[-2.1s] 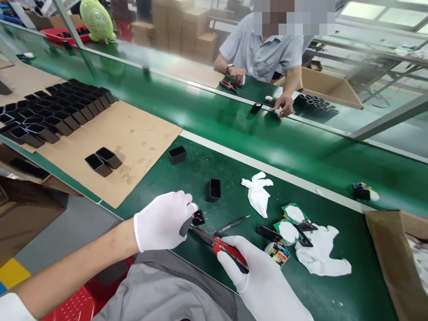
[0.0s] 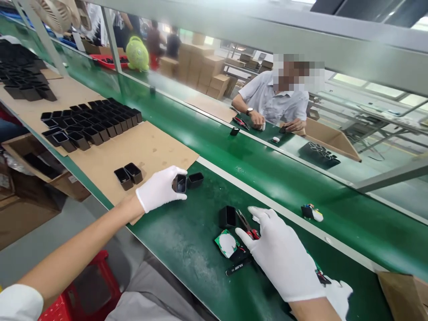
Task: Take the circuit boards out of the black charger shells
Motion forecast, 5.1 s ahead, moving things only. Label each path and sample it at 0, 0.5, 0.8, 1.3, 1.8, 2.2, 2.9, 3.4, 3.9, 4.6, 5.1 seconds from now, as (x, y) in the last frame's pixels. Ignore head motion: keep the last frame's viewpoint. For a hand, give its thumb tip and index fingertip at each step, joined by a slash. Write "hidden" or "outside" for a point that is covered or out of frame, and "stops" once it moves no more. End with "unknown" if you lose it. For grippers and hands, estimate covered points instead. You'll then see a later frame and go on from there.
black charger shell: (180, 184) (195, 170) (183, 171) (163, 173) (140, 175) stops
black charger shell: (195, 179) (198, 178) (178, 184) (155, 176) (149, 178) stops
black charger shell: (227, 217) (211, 186) (184, 185) (163, 178) (160, 182) stops
row of black charger shells: hidden hidden hidden hidden hidden hidden hidden (140, 119) (193, 191) (198, 199) (198, 199)
black charger shell: hidden hidden hidden hidden hidden hidden hidden (138, 135) (187, 209) (179, 226) (174, 230)
green circuit board with plug: (312, 213) (312, 213) (312, 213) (312, 213) (312, 213) (312, 213) (312, 213) (312, 213) (312, 213) (220, 155) (224, 151)
left hand: (184, 196)/(186, 176) (187, 189)/(207, 169) (169, 194)/(178, 182) (145, 192)/(160, 164) (97, 130)/(86, 121) (85, 124)/(86, 121) (84, 136)/(77, 128) (85, 143)/(75, 132) (156, 218)/(156, 198) (182, 224)/(178, 209) (178, 231)/(174, 209)
right hand: (240, 227)/(246, 210) (201, 191)/(207, 176) (174, 192)/(180, 180) (160, 182)/(162, 174) (157, 168)/(165, 156) (121, 119)/(125, 115) unknown

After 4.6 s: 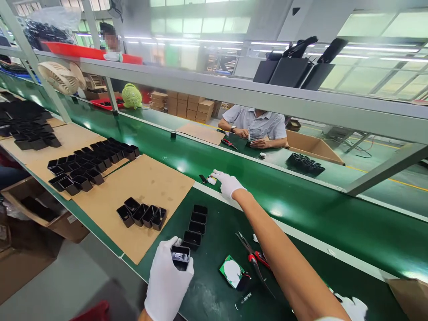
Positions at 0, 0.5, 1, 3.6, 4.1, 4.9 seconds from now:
black charger shell: (180, 258) (176, 263) (217, 315) (229, 318) (229, 315) (226, 315)
green circuit board with plug: (211, 180) (214, 176) (269, 296) hidden hidden (238, 302)
left hand: (183, 254)/(177, 239) (179, 263)/(173, 240) outside/(225, 286) outside/(235, 283) outside/(235, 284) (234, 320)/(230, 280)
right hand: (211, 186)/(212, 180) (207, 176)/(211, 174) (281, 298)/(265, 270) unknown

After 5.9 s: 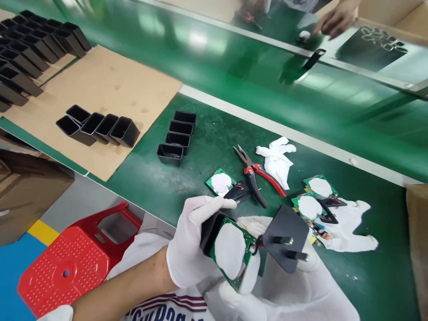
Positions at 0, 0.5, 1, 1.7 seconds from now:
green circuit board with plug: (233, 251) (226, 246) (220, 240) (214, 237)
left hand: (232, 239)/(226, 201) (230, 248)/(225, 200) (226, 242)/(225, 200) (225, 236)/(224, 197)
right hand: (212, 265)/(238, 243) (210, 262)/(233, 231) (202, 245)/(223, 229) (206, 260)/(227, 216)

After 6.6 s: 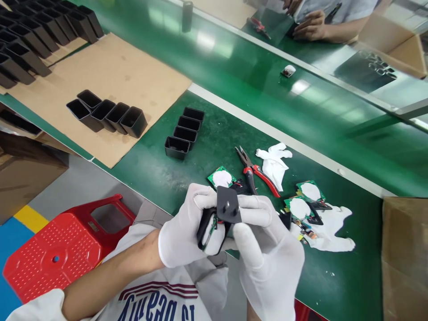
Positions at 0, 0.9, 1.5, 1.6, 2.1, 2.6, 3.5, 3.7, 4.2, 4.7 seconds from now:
black charger shell: (209, 230) (191, 214) (128, 174) (134, 170) (129, 170) (151, 157) (119, 143) (93, 127) (110, 136) (108, 136)
green circuit board with plug: (216, 234) (193, 216) (140, 159) (146, 146) (106, 130) (164, 139) (121, 127) (92, 109) (109, 129) (109, 130)
left hand: (229, 231)/(226, 208) (218, 220)/(198, 192) (146, 178)/(121, 148) (142, 185)/(102, 143) (130, 191)/(73, 138) (118, 151)/(68, 118) (130, 108)/(99, 68) (53, 74)/(58, 68) (43, 75)/(62, 78) (128, 149)/(105, 125)
right hand: (229, 217)/(226, 225) (209, 209)/(206, 196) (141, 183)/(144, 166) (151, 169)/(158, 161) (149, 169)/(113, 168) (152, 162)/(165, 144) (129, 144)/(118, 130) (108, 133)/(86, 112) (117, 141)/(109, 124) (116, 115)/(96, 108)

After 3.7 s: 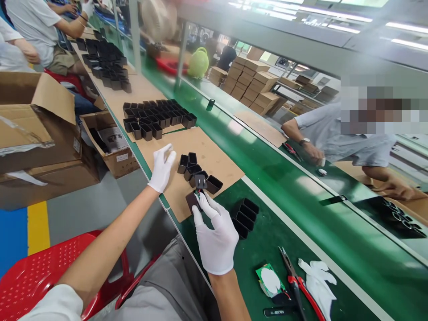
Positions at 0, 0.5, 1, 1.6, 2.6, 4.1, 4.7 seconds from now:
black charger shell: (194, 202) (186, 201) (187, 203) (184, 205) (182, 209) (184, 210) (182, 202)
green circuit board with plug: (199, 192) (187, 196) (190, 199) (190, 201) (191, 205) (189, 204) (187, 197)
left hand: (175, 154)/(173, 146) (167, 150)/(172, 152) (192, 215)/(185, 192) (186, 208)/(184, 194) (188, 217)/(190, 197) (185, 207)/(186, 197) (186, 200)/(184, 193)
right hand: (199, 208)/(199, 195) (188, 207)/(190, 194) (204, 194)/(193, 185) (187, 208)/(189, 192) (192, 208)/(193, 193) (188, 208)/(186, 203) (187, 201)/(184, 194)

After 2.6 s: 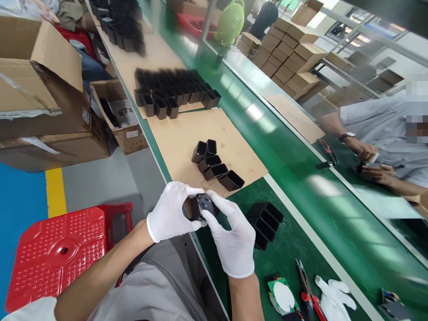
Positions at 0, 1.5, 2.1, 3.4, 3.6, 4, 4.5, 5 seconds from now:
black charger shell: (195, 208) (196, 208) (194, 199) (189, 200) (188, 200) (191, 200) (212, 216) (208, 210)
green circuit board with plug: (205, 205) (203, 202) (201, 193) (197, 193) (197, 193) (199, 193) (202, 193) (206, 192)
left hand: (200, 216)/(204, 194) (197, 204)/(200, 194) (198, 196)/(197, 188) (193, 201)/(192, 191) (194, 200)/(195, 190) (194, 202)/(195, 192) (215, 228)/(206, 199) (211, 225)/(207, 194)
right hand: (207, 210)/(211, 194) (201, 208)/(200, 201) (201, 199)/(198, 191) (195, 201)/(192, 191) (195, 203)/(190, 192) (195, 202)/(190, 194) (226, 214)/(207, 202) (220, 208)/(212, 204)

